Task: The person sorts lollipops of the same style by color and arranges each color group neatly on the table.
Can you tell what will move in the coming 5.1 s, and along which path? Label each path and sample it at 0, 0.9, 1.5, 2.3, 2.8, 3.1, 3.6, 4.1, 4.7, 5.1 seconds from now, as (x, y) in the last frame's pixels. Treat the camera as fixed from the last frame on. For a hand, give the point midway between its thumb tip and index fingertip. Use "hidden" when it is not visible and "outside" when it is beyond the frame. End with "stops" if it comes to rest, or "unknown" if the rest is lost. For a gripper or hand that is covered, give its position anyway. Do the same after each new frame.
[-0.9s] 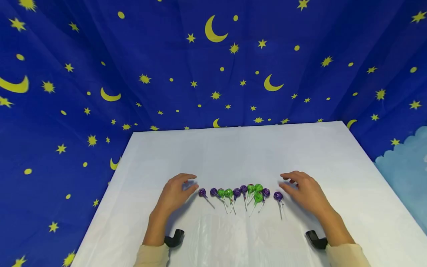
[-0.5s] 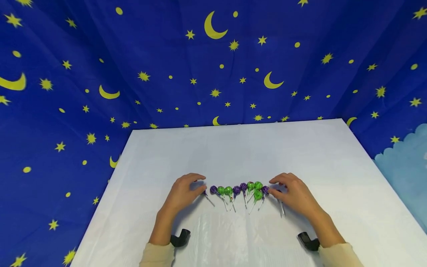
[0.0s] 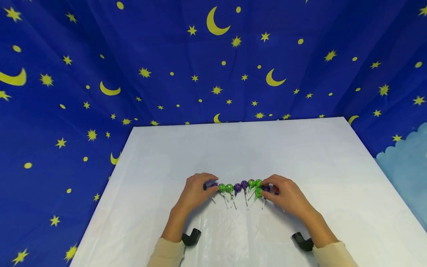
green lollipop: (258, 193) (258, 192) (259, 191) (260, 183) (259, 173) (258, 169) (251, 159) (245, 150) (240, 143) (237, 142)
right hand: (259, 190) (255, 192) (256, 191) (258, 184) (258, 173) (256, 169) (250, 159) (243, 150) (238, 142) (236, 143)

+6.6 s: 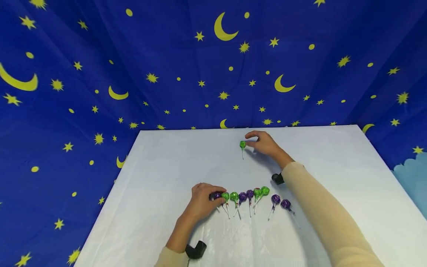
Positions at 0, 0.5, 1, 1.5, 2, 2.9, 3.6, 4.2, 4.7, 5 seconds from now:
green lollipop: (225, 197) (225, 196) (225, 196) (225, 196) (225, 196) (225, 197) (225, 183) (229, 171) (230, 161) (229, 160)
left hand: (224, 196) (224, 196) (224, 196) (224, 196) (224, 195) (224, 195) (222, 183) (227, 172) (228, 161) (228, 160)
right hand: (244, 140) (248, 143) (255, 154) (261, 167) (263, 183) (263, 193) stops

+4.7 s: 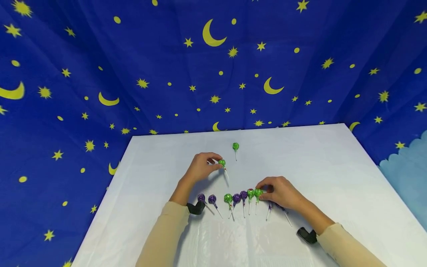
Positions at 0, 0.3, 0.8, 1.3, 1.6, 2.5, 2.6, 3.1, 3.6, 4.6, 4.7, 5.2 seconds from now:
green lollipop: (222, 163) (222, 162) (225, 158) (227, 153) (227, 150) stops
left hand: (221, 163) (221, 162) (223, 158) (226, 152) (226, 150) (229, 145) (229, 145) (226, 145) (226, 149) (221, 188) (222, 190) (224, 198)

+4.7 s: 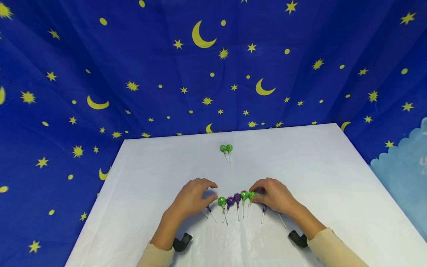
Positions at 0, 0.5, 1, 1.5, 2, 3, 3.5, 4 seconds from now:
green lollipop: (252, 196) (252, 197) (251, 195) (251, 195) (251, 195) (248, 174) (245, 164) (241, 156)
left hand: (215, 193) (218, 201) stops
right hand: (250, 197) (250, 197) (249, 196) (249, 195) (249, 195) (247, 175) (243, 165) (239, 156)

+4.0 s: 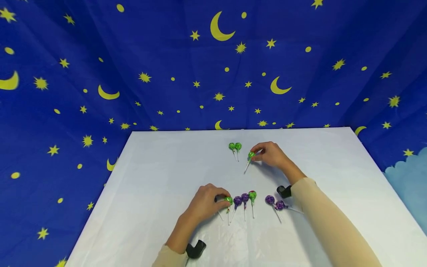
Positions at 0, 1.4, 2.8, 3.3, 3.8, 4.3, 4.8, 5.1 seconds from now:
green lollipop: (252, 156) (245, 147) stops
right hand: (249, 156) (244, 147) (246, 152) (246, 158) (247, 165) (247, 176) (248, 192) (249, 195)

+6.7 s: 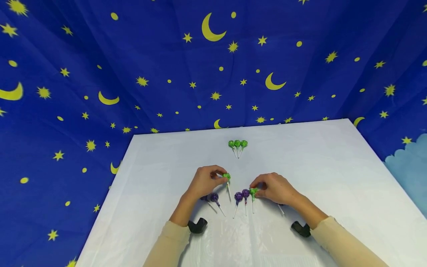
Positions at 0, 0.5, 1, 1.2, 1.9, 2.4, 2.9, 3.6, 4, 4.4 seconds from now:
green lollipop: (226, 177) (224, 170) (225, 160) (225, 157) (223, 153) (224, 147) stops
left hand: (226, 177) (223, 170) (223, 160) (224, 157) (223, 153) (223, 146) (224, 145) (225, 144) (222, 143) (221, 146)

